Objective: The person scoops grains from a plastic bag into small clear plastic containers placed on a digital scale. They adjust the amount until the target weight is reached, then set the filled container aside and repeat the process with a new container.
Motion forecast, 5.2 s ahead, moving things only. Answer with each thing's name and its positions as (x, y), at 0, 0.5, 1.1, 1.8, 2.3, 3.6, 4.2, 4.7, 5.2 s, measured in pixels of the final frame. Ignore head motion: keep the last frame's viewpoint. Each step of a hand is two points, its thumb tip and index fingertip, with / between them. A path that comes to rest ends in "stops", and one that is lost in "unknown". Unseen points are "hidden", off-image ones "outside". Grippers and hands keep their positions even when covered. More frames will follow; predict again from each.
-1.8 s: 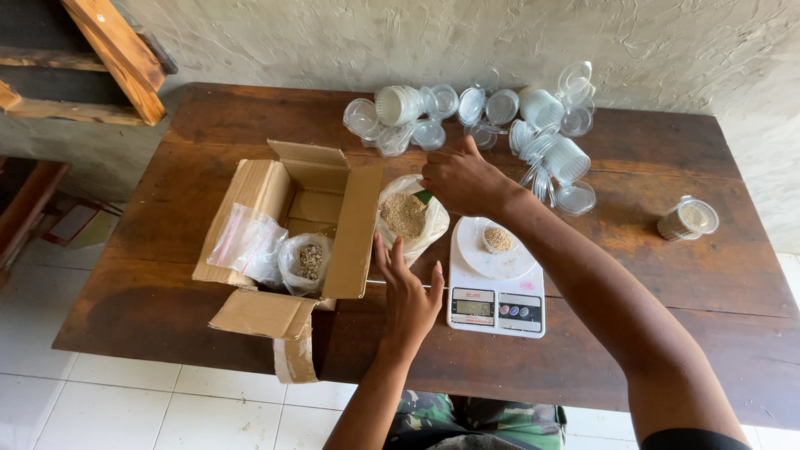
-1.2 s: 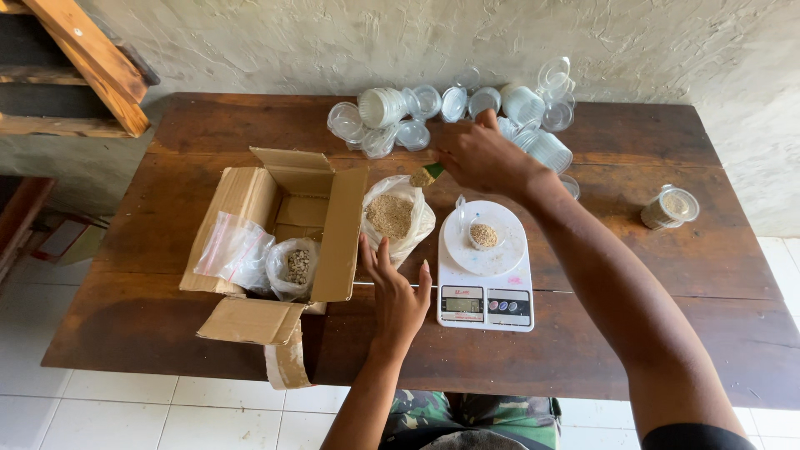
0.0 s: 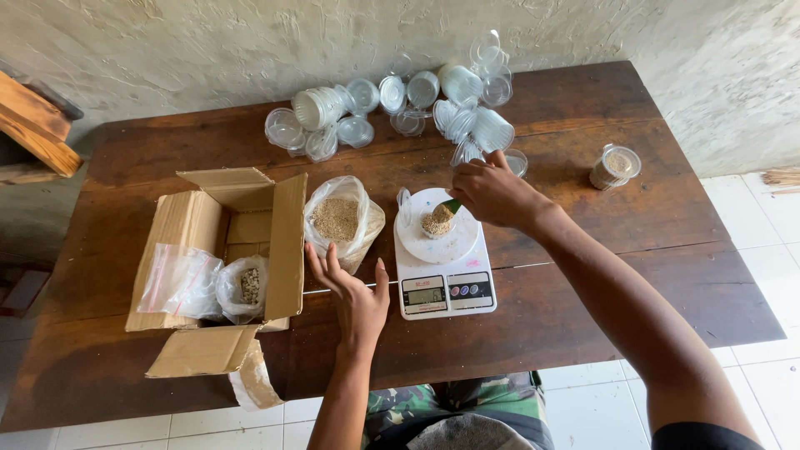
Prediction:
green plastic spoon: (449, 207) (442, 213) (438, 211) (438, 202) (415, 166) hidden (344, 217) (340, 216) (341, 209)
right hand: (453, 195)/(458, 195) (440, 194)/(451, 196) (444, 190)/(450, 198) (441, 182)/(453, 190) (419, 150)/(429, 149) (341, 197)/(344, 205) (350, 203)/(354, 206) (345, 202)/(358, 205) (344, 196)/(355, 194)

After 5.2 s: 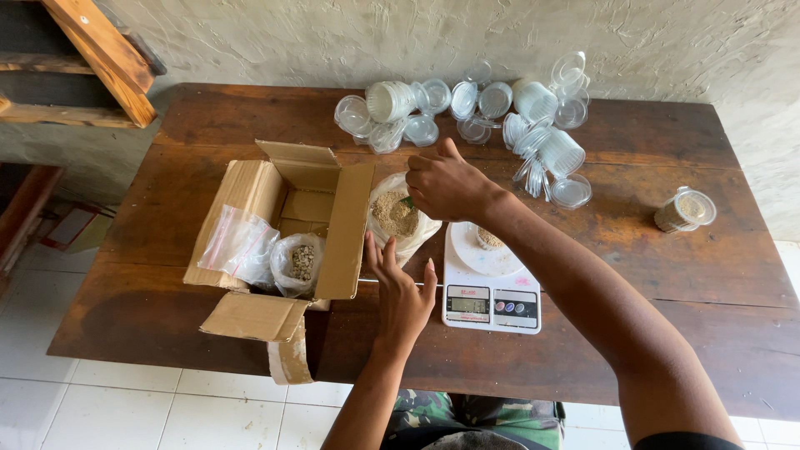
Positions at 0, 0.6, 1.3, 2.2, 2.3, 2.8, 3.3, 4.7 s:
green plastic spoon: (406, 204) (409, 201) (417, 193) (477, 169) (491, 170) (519, 196) (511, 222) (506, 219)
right hand: (412, 191)/(423, 191) (416, 189)/(426, 189) (419, 181)/(438, 182) (482, 158)/(503, 163) (493, 158)/(517, 165) (527, 185)/(546, 194) (517, 211)/(528, 214) (517, 203)/(527, 214)

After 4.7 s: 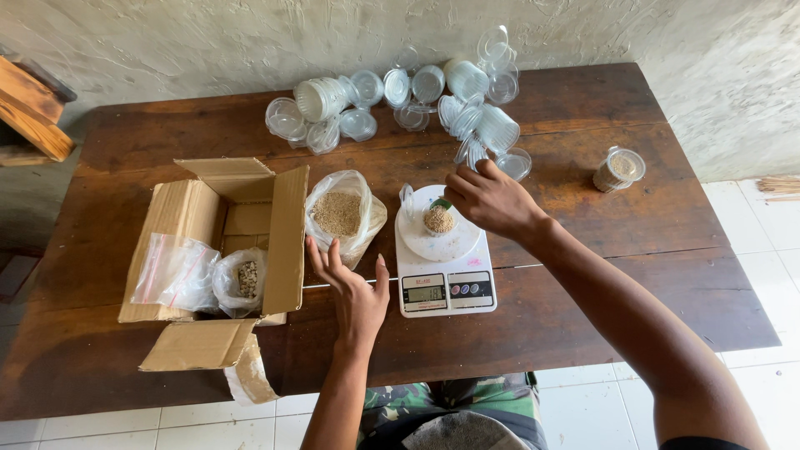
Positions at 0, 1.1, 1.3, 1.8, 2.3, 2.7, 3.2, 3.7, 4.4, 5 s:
green plastic spoon: (441, 204) (446, 197) (441, 184) (356, 170) (352, 188) (350, 202) (347, 218) (351, 202) (352, 194) (354, 192)
right hand: (449, 186)/(460, 197) (458, 184)/(467, 192) (453, 173)/(459, 176) (370, 156)/(373, 159) (327, 183)/(331, 191) (328, 195)/(334, 203) (350, 195)/(350, 202) (354, 185)/(359, 191) (353, 179)/(365, 180) (352, 180)/(367, 179)

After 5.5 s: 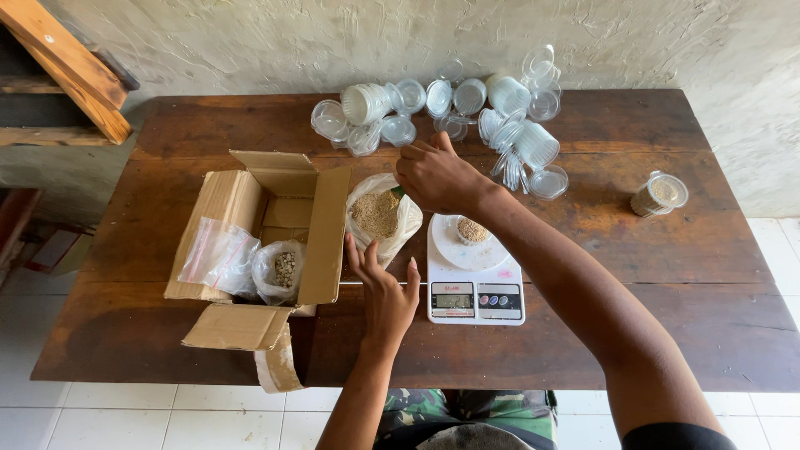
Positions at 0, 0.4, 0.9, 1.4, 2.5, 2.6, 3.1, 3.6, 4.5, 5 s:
green plastic spoon: (396, 193) (398, 189) (440, 169) (486, 182) (485, 221) (485, 220) (485, 216) (485, 214) (487, 202) (480, 179)
right hand: (400, 180)/(412, 180) (403, 176)/(417, 177) (443, 156)/(461, 162) (492, 169)/(510, 175) (490, 208)/(503, 212) (491, 206)/(504, 210) (494, 199)/(507, 209) (499, 198)/(508, 213) (507, 185)/(514, 199) (494, 166)/(504, 175)

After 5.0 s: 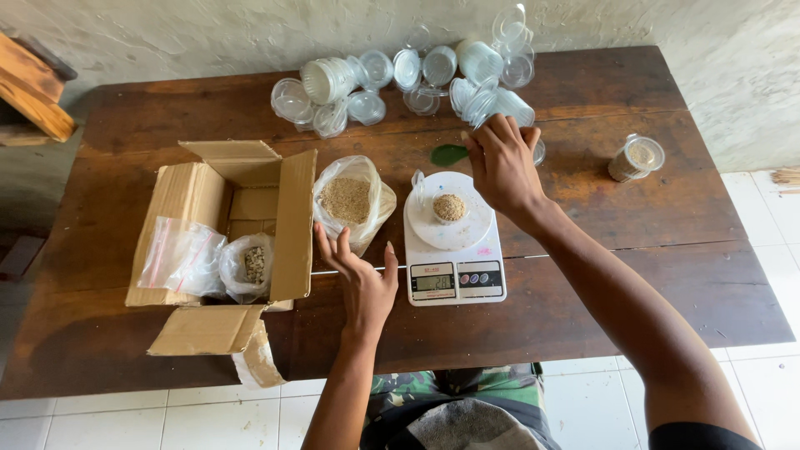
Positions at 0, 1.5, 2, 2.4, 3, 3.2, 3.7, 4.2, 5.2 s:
green plastic spoon: (450, 154) (352, 199) (356, 181) (360, 180) (363, 176) (365, 176) (381, 163) (439, 149) (460, 197)
right hand: (464, 139)/(475, 148) (355, 174)/(359, 180) (366, 158)/(367, 163) (368, 158)/(372, 162) (364, 155)/(378, 159) (365, 154)/(379, 157) (382, 139)/(398, 148) (443, 128)/(455, 136) (466, 181)/(476, 181)

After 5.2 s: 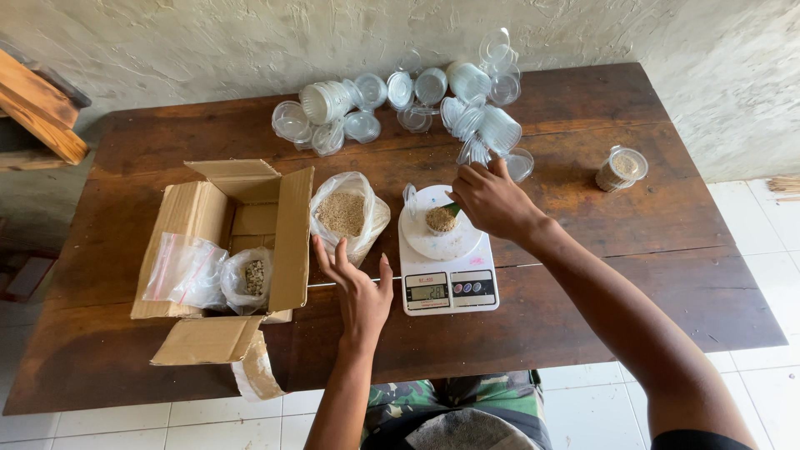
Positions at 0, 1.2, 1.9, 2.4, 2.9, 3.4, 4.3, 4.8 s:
green plastic spoon: (450, 210) (448, 202) (447, 206) (445, 204) (442, 179) (363, 172) (338, 216) (344, 217)
right hand: (454, 194)/(465, 194) (459, 185)/(470, 199) (458, 184)/(471, 197) (458, 183)/(469, 195) (453, 165)/(465, 172) (370, 155)/(384, 157) (344, 196)/(347, 203) (349, 200)/(352, 202)

